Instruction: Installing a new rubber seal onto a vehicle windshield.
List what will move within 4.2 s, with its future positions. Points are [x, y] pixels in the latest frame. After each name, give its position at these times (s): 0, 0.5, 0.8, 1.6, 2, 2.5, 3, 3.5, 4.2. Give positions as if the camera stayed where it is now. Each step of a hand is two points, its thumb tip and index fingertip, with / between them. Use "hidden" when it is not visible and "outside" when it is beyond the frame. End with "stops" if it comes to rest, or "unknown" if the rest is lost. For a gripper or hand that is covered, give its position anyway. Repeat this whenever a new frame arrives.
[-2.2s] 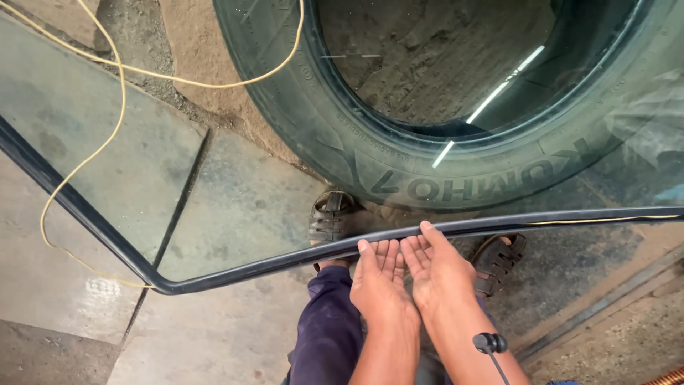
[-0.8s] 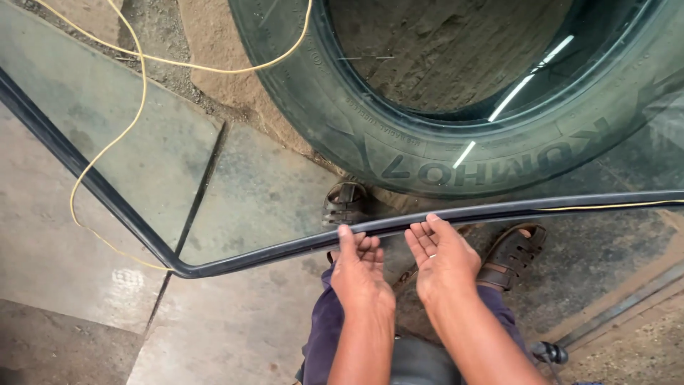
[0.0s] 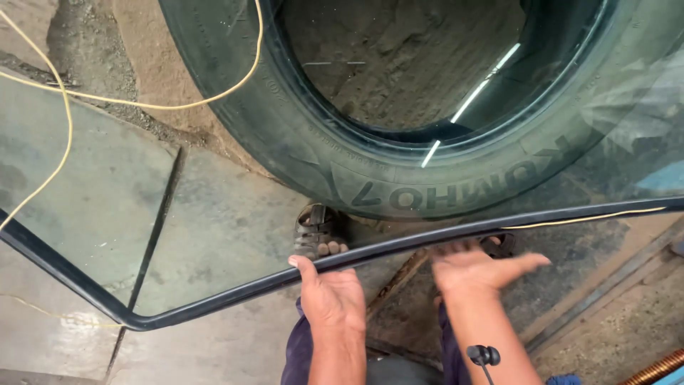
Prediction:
black rubber windshield seal: [342, 259] [393, 244] [401, 237] [425, 235] [429, 232] [429, 232] [426, 233] [423, 234] [446, 233]
left hand: [288, 256]/[314, 248] [290, 248]/[315, 240] [289, 247]/[314, 232] [286, 247]/[307, 245] [286, 246]/[309, 245] [283, 250]/[311, 246] [283, 250]/[306, 241] [282, 250]/[303, 240] [291, 247]/[303, 234]
right hand: [543, 256]/[470, 221] [642, 230]/[576, 226] [551, 212]/[547, 214] [571, 202]/[570, 209] [615, 195]/[614, 204] [650, 193]/[649, 201] [656, 194]/[659, 201] [562, 208]/[560, 213] [553, 207]/[545, 212]

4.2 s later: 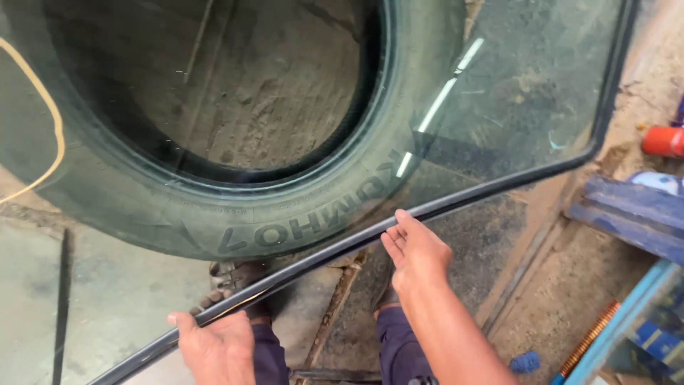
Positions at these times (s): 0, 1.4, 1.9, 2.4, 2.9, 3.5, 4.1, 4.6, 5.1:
black rubber windshield seal: [321, 257] [268, 282] [273, 281] [268, 286] [305, 265] [312, 253] [296, 264] [329, 245] [284, 260]
left hand: [169, 310]/[192, 290] [162, 316]/[193, 297] [165, 321]/[204, 312] [194, 329]/[209, 321] [186, 302]/[210, 287] [180, 293]/[209, 286] [171, 298]/[206, 287] unknown
right hand: [400, 211]/[400, 216] [297, 264]/[295, 270] [392, 216]/[393, 219] [407, 211]/[411, 214] [451, 201]/[438, 218] [538, 168]/[469, 160] [436, 169]/[412, 190] [440, 187]/[410, 196] [443, 209]/[399, 192]

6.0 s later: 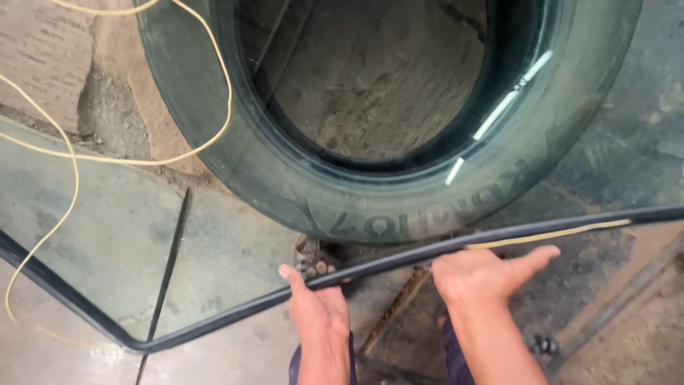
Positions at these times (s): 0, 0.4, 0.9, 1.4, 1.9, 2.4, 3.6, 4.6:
black rubber windshield seal: [374, 266] [383, 264] [384, 262] [406, 254] [417, 254] [418, 253] [390, 257] [376, 280]
left hand: [281, 272]/[305, 263] [282, 269]/[306, 258] [283, 269]/[309, 264] [280, 269]/[305, 262] [284, 264]/[305, 253] [286, 264]/[304, 258] [285, 266]/[308, 255] [306, 280]/[330, 275]
right hand: [550, 243]/[466, 225] [559, 235]/[468, 214] [648, 222]/[554, 211] outside/[617, 196] outside/[625, 189] outside [648, 221]/[563, 190] [591, 225]/[530, 198]

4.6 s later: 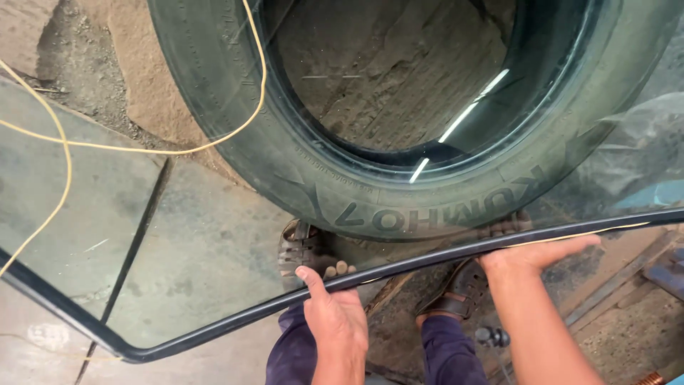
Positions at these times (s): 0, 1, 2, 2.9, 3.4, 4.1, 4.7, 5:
yellow cord: [65, 142] [65, 142] [65, 142] [65, 142] [65, 142] [65, 142] [49, 143] outside
black rubber windshield seal: [374, 274] [354, 273] [411, 254] [395, 263] [328, 280] [288, 296] [284, 291] [281, 282]
left hand: [301, 268]/[326, 265] [315, 266]/[338, 263] [325, 283]/[342, 288] [325, 282]/[337, 282] [288, 290]/[303, 292] [182, 323]/[201, 333] [35, 329]/[40, 331] outside
right hand: [598, 237]/[531, 204] [537, 239]/[478, 221] [623, 214]/[621, 219] [472, 243]/[471, 246] [384, 258]/[386, 265] [393, 253]/[395, 258] [395, 251]/[399, 254] [405, 249]/[417, 258]

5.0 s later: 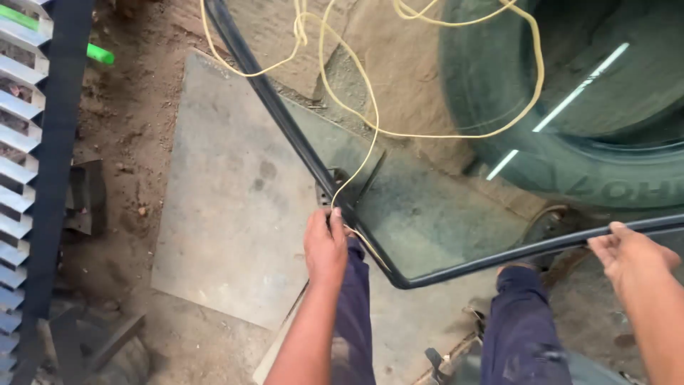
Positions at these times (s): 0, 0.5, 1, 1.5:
yellow cord: [376, 129] [350, 143] [317, 118] [289, 97]
black rubber windshield seal: [470, 266] [450, 291] [435, 294] [427, 293]
left hand: [330, 223]/[326, 230] [318, 215]/[315, 216] [304, 205]/[301, 207] [273, 168]/[275, 177]
right hand: [602, 237]/[616, 245] [516, 268]/[519, 275] [391, 296]/[391, 302] [383, 285]/[377, 285]

